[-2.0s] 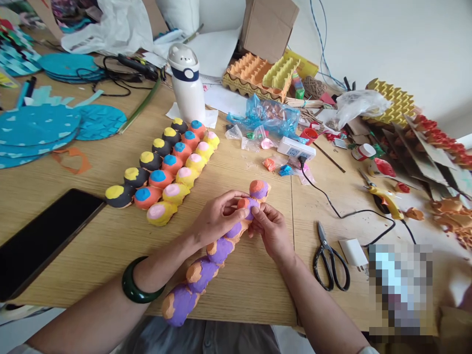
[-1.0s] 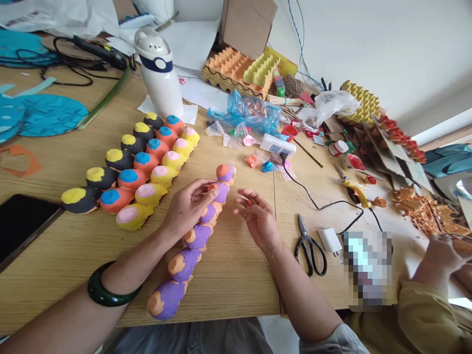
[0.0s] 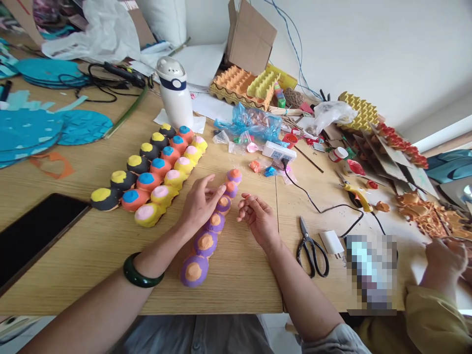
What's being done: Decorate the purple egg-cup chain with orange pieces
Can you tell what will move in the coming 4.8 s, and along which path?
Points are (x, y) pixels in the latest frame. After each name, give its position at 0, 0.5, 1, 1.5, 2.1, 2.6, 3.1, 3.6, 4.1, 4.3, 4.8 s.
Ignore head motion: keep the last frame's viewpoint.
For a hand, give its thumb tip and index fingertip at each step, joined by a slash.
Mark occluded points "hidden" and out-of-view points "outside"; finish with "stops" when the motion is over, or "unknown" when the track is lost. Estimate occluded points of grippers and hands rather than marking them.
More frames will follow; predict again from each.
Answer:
left hand: (223, 187)/(216, 177) (226, 195)/(229, 185) (239, 207)/(243, 200) (237, 204)/(240, 203) (238, 204)/(242, 202) (236, 205)/(242, 204) (236, 205)/(241, 206) (235, 204)/(241, 205) (236, 207)/(240, 207) (237, 206)/(240, 206) (223, 190)/(225, 189)
right hand: (248, 195)/(242, 196) (250, 194)/(245, 194) (246, 199)/(237, 209) (243, 201)/(239, 214) (242, 202)/(238, 213) (242, 203)/(238, 212) (241, 203)/(238, 212) (241, 204)/(238, 209) (242, 203)/(237, 210) (242, 203)/(238, 210) (245, 198)/(242, 199)

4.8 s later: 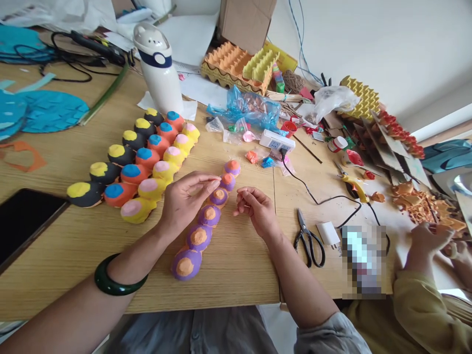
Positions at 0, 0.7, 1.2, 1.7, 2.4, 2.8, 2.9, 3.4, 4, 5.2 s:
small orange clay piece: (240, 195) (240, 192) (233, 196) (236, 192) (237, 192) (236, 194) (236, 193) (235, 197) (233, 195) (226, 200)
left hand: (218, 184)/(221, 182) (220, 187)/(218, 184) (217, 181)/(216, 184) (209, 174)/(215, 174) (229, 194)/(238, 189) (230, 197)/(238, 190) (230, 198)/(239, 191) (227, 193)/(234, 186) (231, 196)/(235, 195) (214, 201)/(209, 182)
right hand: (241, 192)/(239, 193) (240, 192)/(236, 191) (234, 194)/(231, 198) (237, 192)/(236, 190) (239, 192)/(235, 192) (237, 195)/(231, 196) (236, 195)/(232, 196) (238, 194)/(236, 194) (236, 195)/(236, 197) (227, 201)/(226, 205)

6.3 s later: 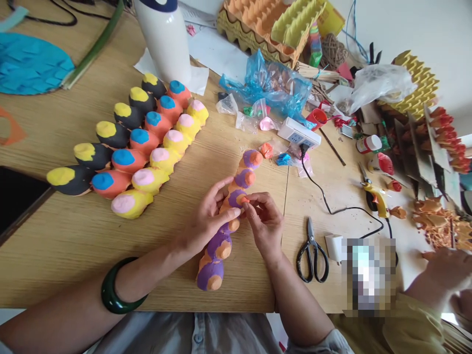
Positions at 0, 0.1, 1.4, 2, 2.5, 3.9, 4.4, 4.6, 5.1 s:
small orange clay piece: (244, 201) (243, 201) (237, 200) (235, 202) (236, 204) (229, 210) (232, 209) (235, 208) (240, 204)
left hand: (242, 206)/(235, 179) (241, 203)/(236, 179) (236, 195)/(233, 180) (234, 198)/(226, 176) (242, 204)/(240, 178) (236, 201)/(236, 184) (235, 194)/(237, 182) (237, 195)/(235, 182) (240, 201)/(237, 181)
right hand: (244, 204)/(244, 201) (243, 205)/(243, 202) (253, 196)/(252, 194) (244, 203)/(239, 195) (246, 204)/(246, 190) (237, 212)/(240, 196) (240, 210)/(241, 193) (243, 208)/(242, 193) (245, 204)/(241, 193)

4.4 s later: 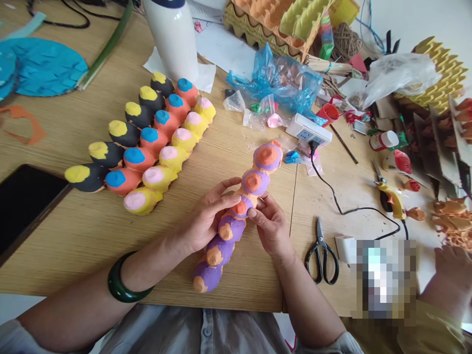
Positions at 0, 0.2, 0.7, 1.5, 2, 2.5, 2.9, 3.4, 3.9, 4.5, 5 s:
left hand: (243, 192)/(244, 181) (245, 194)/(243, 180) (248, 200)/(244, 180) (247, 199)/(245, 180) (246, 200)/(248, 178) (250, 199)/(248, 181) (253, 205)/(250, 181) (250, 206)/(250, 182) (253, 207)/(250, 184) (240, 194)/(247, 185) (242, 195)/(246, 184)
right hand: (249, 209)/(249, 192) (251, 207)/(250, 192) (253, 203)/(249, 191) (251, 208)/(249, 190) (249, 206)/(250, 192) (251, 204)/(251, 193) (252, 205)/(254, 195) (248, 208)/(254, 199) (245, 213)/(253, 203) (243, 214)/(250, 202) (244, 212)/(250, 199)

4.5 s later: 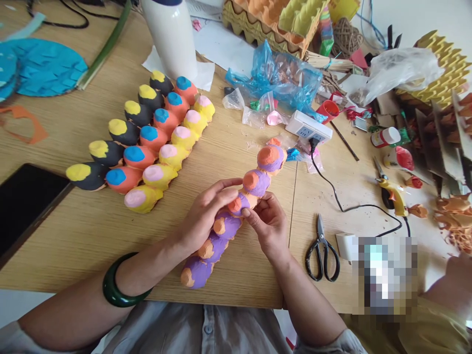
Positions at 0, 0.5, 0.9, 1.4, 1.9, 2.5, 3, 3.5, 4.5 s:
small orange clay piece: (235, 206) (234, 206) (243, 204) (247, 201) (246, 199) (238, 199) (239, 200) (237, 202) (233, 210)
left hand: (240, 190)/(247, 182) (241, 192)/(245, 181) (244, 193)/(249, 178) (246, 198)/(251, 177) (248, 203)/(248, 175) (250, 205)/(246, 174) (249, 199)/(249, 175) (246, 199)/(246, 176) (241, 195)/(246, 182)
right hand: (242, 210)/(250, 199) (243, 209)/(249, 196) (250, 205)/(251, 191) (254, 203)/(252, 190) (253, 202)/(251, 192) (246, 206)/(250, 194) (248, 207)/(249, 192) (246, 208)/(249, 192) (242, 211)/(245, 195)

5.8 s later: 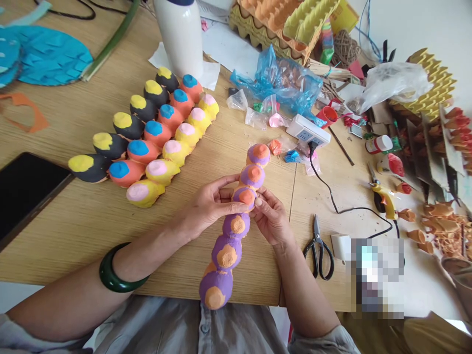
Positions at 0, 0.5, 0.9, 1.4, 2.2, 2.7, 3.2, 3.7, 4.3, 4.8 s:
purple egg-cup chain: (238, 218) (239, 219) (241, 220) (238, 221) (236, 216) (231, 213) (222, 204) stops
small orange clay piece: (246, 198) (247, 198) (250, 198) (247, 198) (240, 198) (239, 198) (231, 184) stops
left hand: (251, 205)/(250, 176) (249, 198)/(250, 175) (248, 193)/(253, 175) (249, 196)/(252, 174) (252, 203)/(249, 174) (245, 189)/(248, 176) (232, 177)/(229, 167) (228, 174)/(227, 158) (227, 177)/(234, 165) (227, 180)/(238, 171)
right hand: (255, 199)/(251, 189) (255, 201)/(251, 189) (257, 199)/(252, 188) (255, 199)/(252, 189) (251, 201)/(253, 188) (248, 200)/(250, 186) (249, 197)/(247, 188) (260, 190)/(256, 188) (283, 143)/(294, 140) (293, 141)/(294, 137)

